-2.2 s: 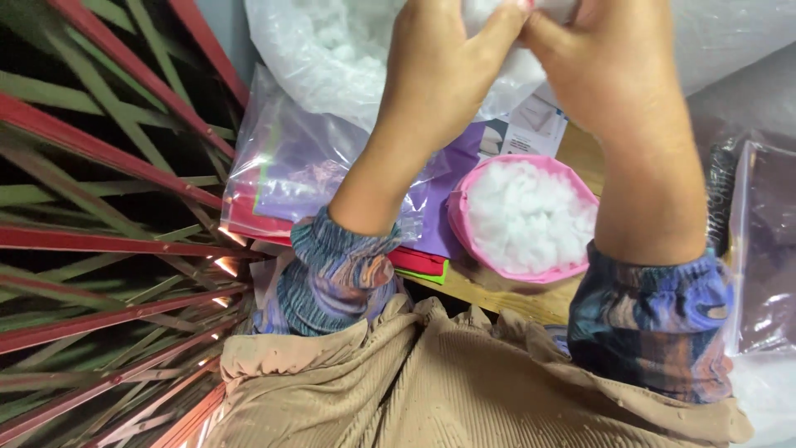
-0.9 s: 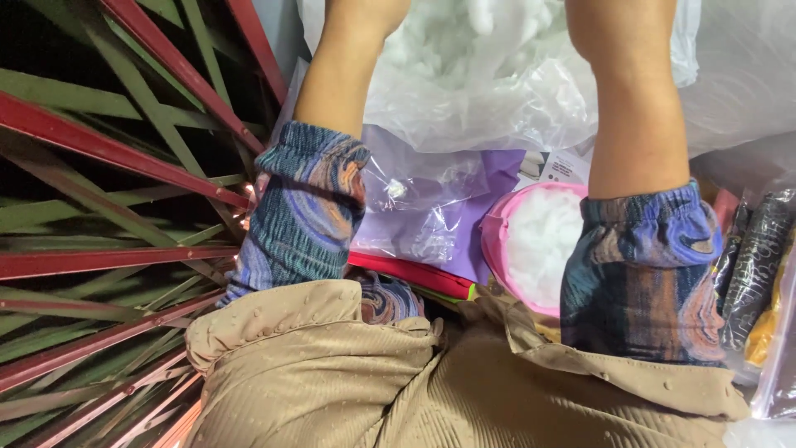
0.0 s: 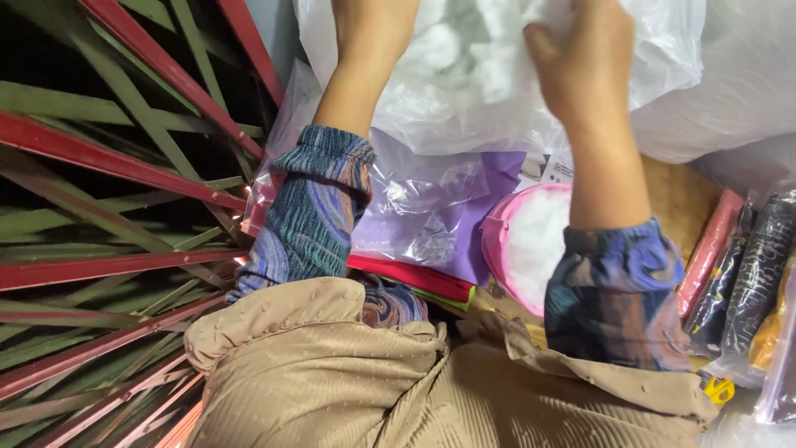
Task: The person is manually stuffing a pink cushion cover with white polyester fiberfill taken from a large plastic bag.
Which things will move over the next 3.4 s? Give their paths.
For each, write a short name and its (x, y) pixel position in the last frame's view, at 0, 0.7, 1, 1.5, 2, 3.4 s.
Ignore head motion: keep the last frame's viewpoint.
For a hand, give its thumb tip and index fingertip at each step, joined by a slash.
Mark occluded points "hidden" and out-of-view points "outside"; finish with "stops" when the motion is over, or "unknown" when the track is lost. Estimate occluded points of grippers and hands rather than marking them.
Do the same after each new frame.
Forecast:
clump of white polyester fiberfill: hidden (600, 96) (625, 167) (613, 215) (604, 247) (608, 254)
left hand: (380, 55)/outside (569, 111)/(572, 73) (570, 185)/(592, 158) (599, 217)/(612, 188) (620, 250)/(623, 223) (601, 254)/(610, 230)
right hand: (541, 30)/(563, 5) (629, 83)/(677, 22) (638, 173)/(688, 129) (619, 227)/(664, 193) (616, 264)/(638, 231) (622, 262)/(624, 254)

